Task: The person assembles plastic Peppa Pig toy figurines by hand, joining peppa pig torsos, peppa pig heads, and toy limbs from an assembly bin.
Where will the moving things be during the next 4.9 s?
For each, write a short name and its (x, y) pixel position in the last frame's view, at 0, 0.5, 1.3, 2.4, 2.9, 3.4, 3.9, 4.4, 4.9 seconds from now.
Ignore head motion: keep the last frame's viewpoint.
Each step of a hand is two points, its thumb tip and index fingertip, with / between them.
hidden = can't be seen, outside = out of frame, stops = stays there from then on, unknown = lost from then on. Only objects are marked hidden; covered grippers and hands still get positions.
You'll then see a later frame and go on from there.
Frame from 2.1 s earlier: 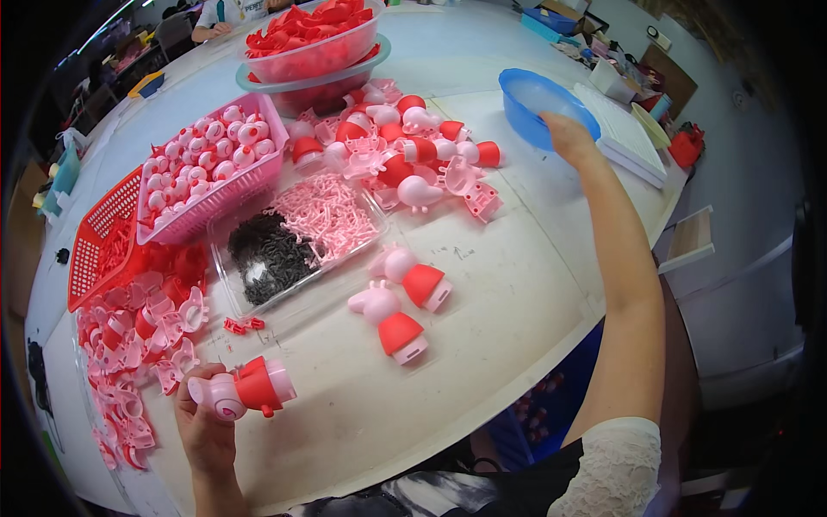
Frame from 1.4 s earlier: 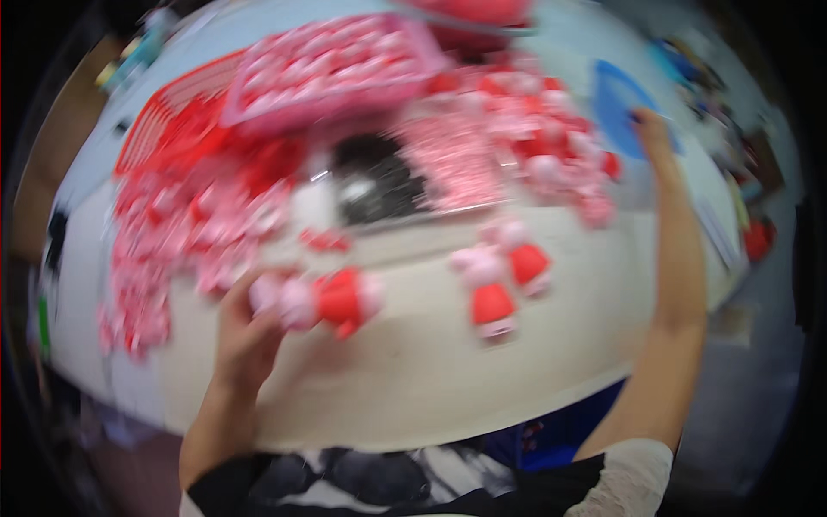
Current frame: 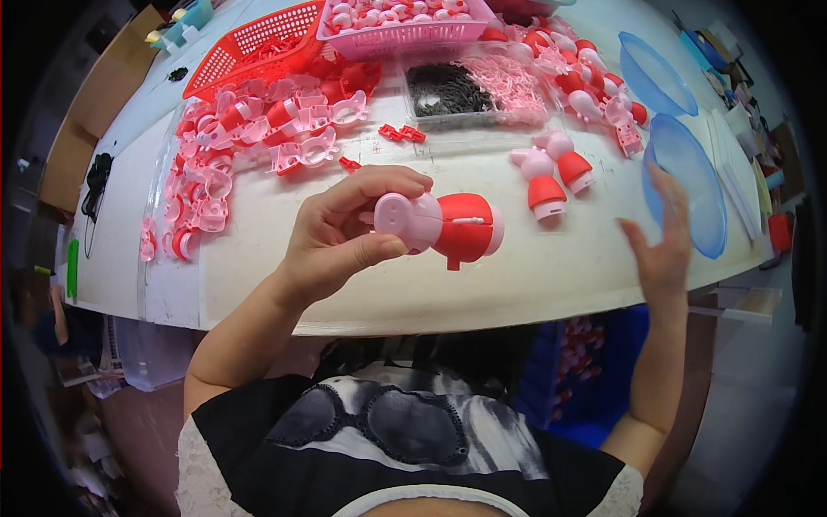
pink and red Peppa Pig figurine: (439, 225) (338, 193) (307, 216) (310, 216) (312, 220) (314, 226) stops
left hand: (403, 250)/(413, 189) (275, 236)/(262, 109) (306, 265)/(345, 180) (311, 275)/(347, 193) (313, 268)/(347, 198) (323, 272)/(343, 194) (319, 279)/(341, 201) (325, 269)/(335, 196) (334, 271)/(337, 203)
right hand: (622, 220)/(651, 170) (349, 244)/(361, 167) (355, 235)/(356, 206) (363, 233)/(354, 209) (362, 237)/(357, 211) (343, 267)/(338, 189) (339, 269)/(333, 198) (347, 239)/(345, 189) (362, 240)/(354, 218)

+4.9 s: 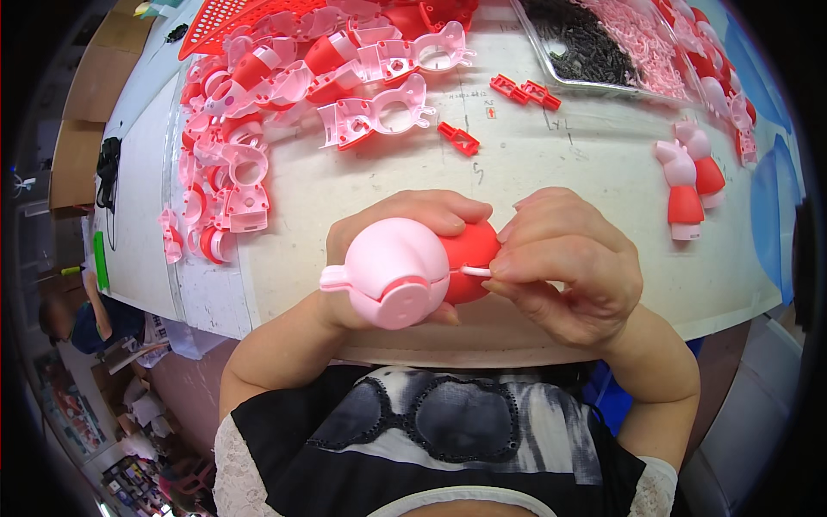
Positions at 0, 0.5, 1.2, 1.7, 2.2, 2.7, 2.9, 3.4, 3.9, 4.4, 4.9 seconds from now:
pink and red Peppa Pig figurine: (417, 266) (414, 246) (439, 224) (438, 237) (471, 184) (471, 187) (465, 187) (443, 217) (428, 230) (466, 239) (476, 240)
left hand: (460, 331)/(457, 222) (436, 315)/(446, 185) (398, 279)/(431, 129) (412, 273)/(434, 187) (455, 277)/(437, 145) (478, 298)/(430, 140) (458, 281)/(420, 142) (439, 285)/(427, 150) (444, 278)/(456, 173) (484, 283)/(481, 219) (465, 286)/(470, 195)
right hand: (500, 285)/(502, 270) (463, 312)/(475, 201) (456, 287)/(480, 200) (452, 297)/(469, 221) (485, 239)/(447, 197) (506, 226)/(449, 192) (497, 221)/(449, 191) (475, 263)/(493, 167) (455, 296)/(477, 189) (470, 273)/(483, 206) (482, 271)/(493, 206)

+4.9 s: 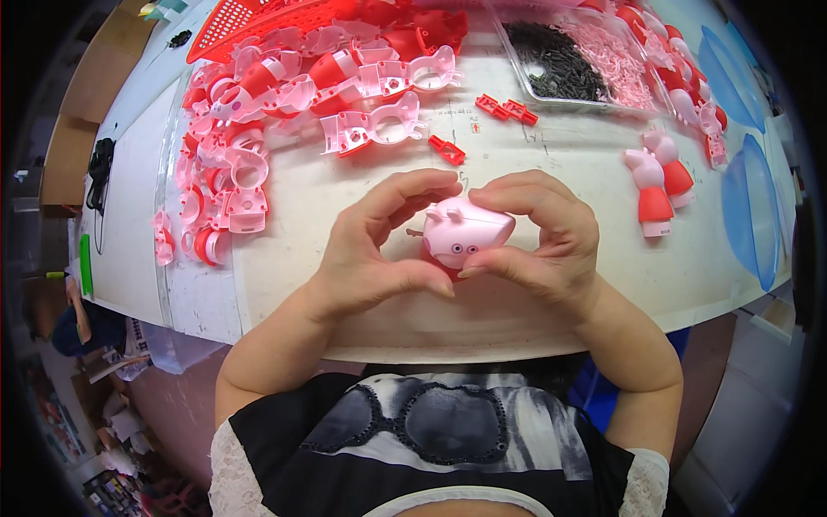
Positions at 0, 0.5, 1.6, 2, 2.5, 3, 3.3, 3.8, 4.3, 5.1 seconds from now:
pink and red Peppa Pig figurine: (464, 234) (442, 239) (442, 238) (440, 242) (416, 260) (402, 257) (403, 270) (404, 269) (407, 260) (408, 254)
left hand: (455, 276)/(458, 195) (447, 280)/(445, 173) (402, 291)/(393, 210) (435, 310)/(440, 195) (440, 321)/(457, 227) (445, 307)/(441, 222) (449, 315)/(443, 234) (448, 318)/(446, 235) (444, 323)/(452, 228) unknown
right hand: (470, 262)/(480, 201) (461, 263)/(457, 198) (468, 287)/(472, 198) (460, 299)/(481, 203) (445, 317)/(458, 223) (473, 279)/(472, 251) (486, 292)/(476, 268) (488, 287)/(480, 266) (484, 271)/(483, 248) (486, 278)/(481, 259)

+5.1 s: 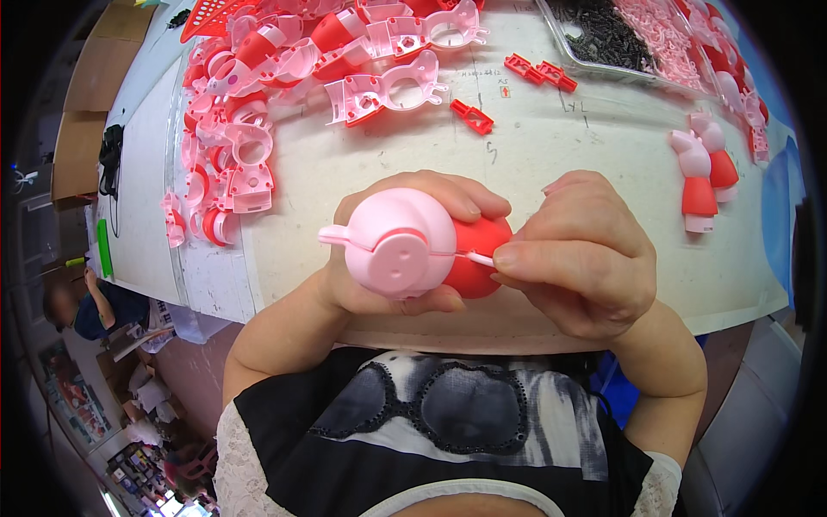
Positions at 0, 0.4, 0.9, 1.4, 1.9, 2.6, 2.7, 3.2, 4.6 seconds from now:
pink and red Peppa Pig figurine: (424, 247) (425, 246) (430, 245) (429, 246) (492, 162) (539, 189) (539, 193) (525, 185) (446, 232)
right hand: (513, 275)/(509, 259) (513, 277)/(505, 257) (461, 307)/(470, 202) (463, 298)/(476, 214) (540, 195)/(462, 167) (577, 252)/(474, 188) (576, 256)/(476, 187) (560, 250)/(473, 193) (471, 294)/(495, 191)

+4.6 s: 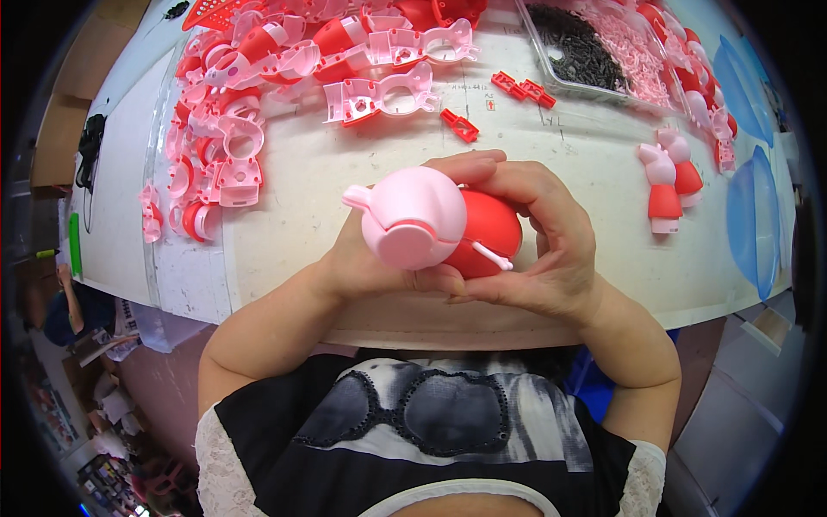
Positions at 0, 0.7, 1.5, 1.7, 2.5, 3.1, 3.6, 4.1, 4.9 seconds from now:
pink and red Peppa Pig figurine: (439, 225) (456, 215) (463, 209) (467, 210) (458, 217) (449, 207) (461, 230) (458, 206) (468, 228)
left hand: (461, 295)/(485, 164) (429, 269)/(440, 159) (412, 212)/(430, 155) (415, 210)/(431, 158) (442, 244)/(444, 178) (424, 214)/(432, 172) (440, 252)/(450, 198) (415, 231)/(417, 174) (448, 261)/(471, 198)
right hand: (460, 284)/(486, 187) (475, 258)/(491, 181) (480, 256)/(490, 185) (479, 257)/(485, 185) (468, 259)/(482, 191) (465, 255)/(480, 184) (474, 254)/(481, 207) (483, 273)/(496, 162) (476, 268)/(481, 188)

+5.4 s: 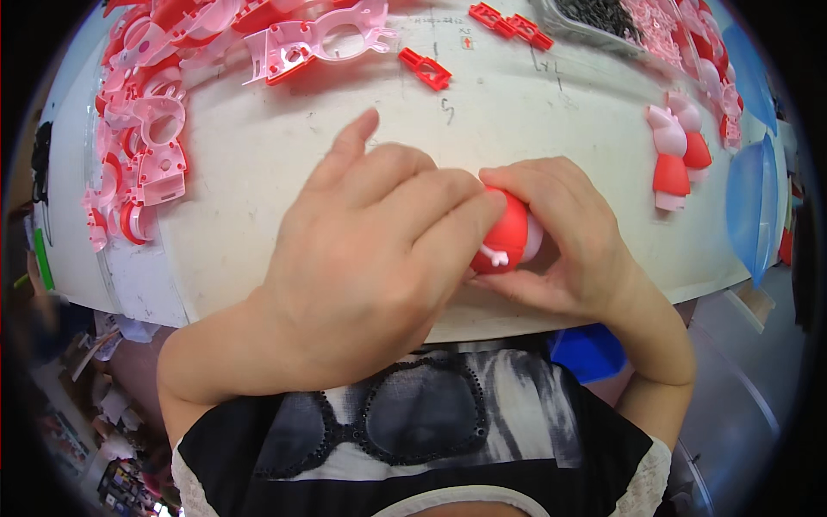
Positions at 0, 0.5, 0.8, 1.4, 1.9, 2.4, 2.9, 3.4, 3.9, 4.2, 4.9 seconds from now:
pink and red Peppa Pig figurine: (498, 233) (475, 202) (464, 191) (432, 339) (404, 340) (449, 249) (441, 216) (492, 259) (487, 291) (503, 306) (588, 245)
left hand: (433, 258)/(489, 198) (441, 227)/(488, 168) (434, 212)/(474, 157) (459, 414)/(475, 222) (430, 397)/(436, 257) (447, 305)/(455, 196) (459, 262)/(464, 187) (492, 341)/(485, 223) (452, 359)/(456, 211) (457, 366)/(477, 253) (552, 194)/(576, 159)
right hand: (486, 261)/(499, 178) (474, 249)/(499, 177) (463, 236)/(489, 172) (455, 383)/(482, 287) (427, 378)/(441, 302) (496, 296)/(453, 231) (504, 293)/(505, 203) (516, 304)/(478, 219) (501, 334)/(532, 228) (503, 331)/(546, 246) (617, 285)/(600, 213)

